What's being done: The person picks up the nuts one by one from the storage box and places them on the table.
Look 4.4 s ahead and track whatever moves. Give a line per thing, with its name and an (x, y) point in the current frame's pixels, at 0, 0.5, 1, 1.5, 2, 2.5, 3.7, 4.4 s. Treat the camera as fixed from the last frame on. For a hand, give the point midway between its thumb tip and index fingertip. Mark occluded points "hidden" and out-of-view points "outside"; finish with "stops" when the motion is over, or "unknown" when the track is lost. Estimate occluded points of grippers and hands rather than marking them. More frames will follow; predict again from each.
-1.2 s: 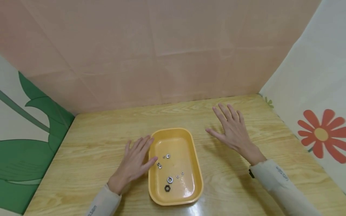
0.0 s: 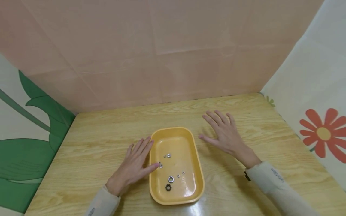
right hand: (208, 126) (201, 130) (194, 136) (190, 140) (183, 144) (179, 147) (173, 153) (173, 155)

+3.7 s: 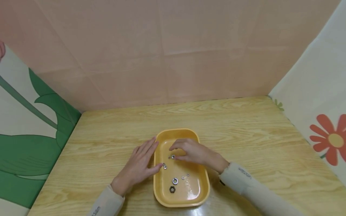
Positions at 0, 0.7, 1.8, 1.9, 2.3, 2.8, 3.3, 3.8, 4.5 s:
medium silver nut: (174, 157) (174, 157) (174, 156) (174, 156) (174, 156) (174, 154) (174, 152) (178, 150) (186, 145)
right hand: (178, 155) (177, 156) (178, 159) (179, 159) (180, 159) (178, 158) (178, 155) (182, 153) (192, 148)

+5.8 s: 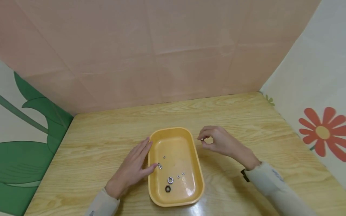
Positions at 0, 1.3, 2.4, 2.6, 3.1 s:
medium silver nut: (202, 140) (219, 143) stops
right hand: (206, 142) (225, 145) stops

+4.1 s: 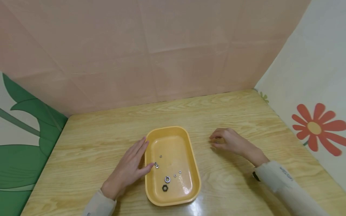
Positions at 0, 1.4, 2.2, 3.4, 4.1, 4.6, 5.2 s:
right hand: (218, 142) (206, 139) (194, 142) (179, 150) (173, 152) (170, 153) (166, 155)

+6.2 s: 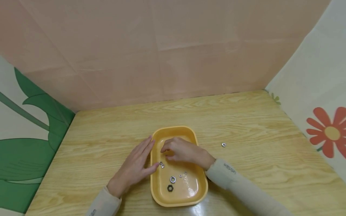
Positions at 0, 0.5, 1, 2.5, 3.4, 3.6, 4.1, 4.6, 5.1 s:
tiny silver nut: hidden hidden hidden (168, 156) (168, 155) (168, 155) (168, 154) (176, 148) (196, 143)
right hand: (170, 156) (171, 157) (171, 157) (176, 160) (178, 159) (178, 159) (176, 158) (183, 149) (204, 143)

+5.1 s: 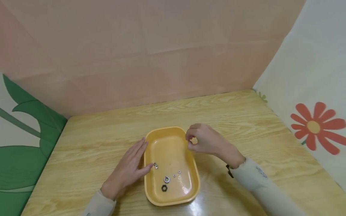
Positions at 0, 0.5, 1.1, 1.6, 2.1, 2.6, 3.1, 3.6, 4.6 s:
tiny silver nut: (188, 142) (207, 143) (215, 147) (213, 149) (213, 149) hidden hidden hidden hidden
right hand: (196, 142) (214, 144) (223, 149) (223, 150) (222, 150) (219, 148) (212, 141) (203, 146) (190, 154)

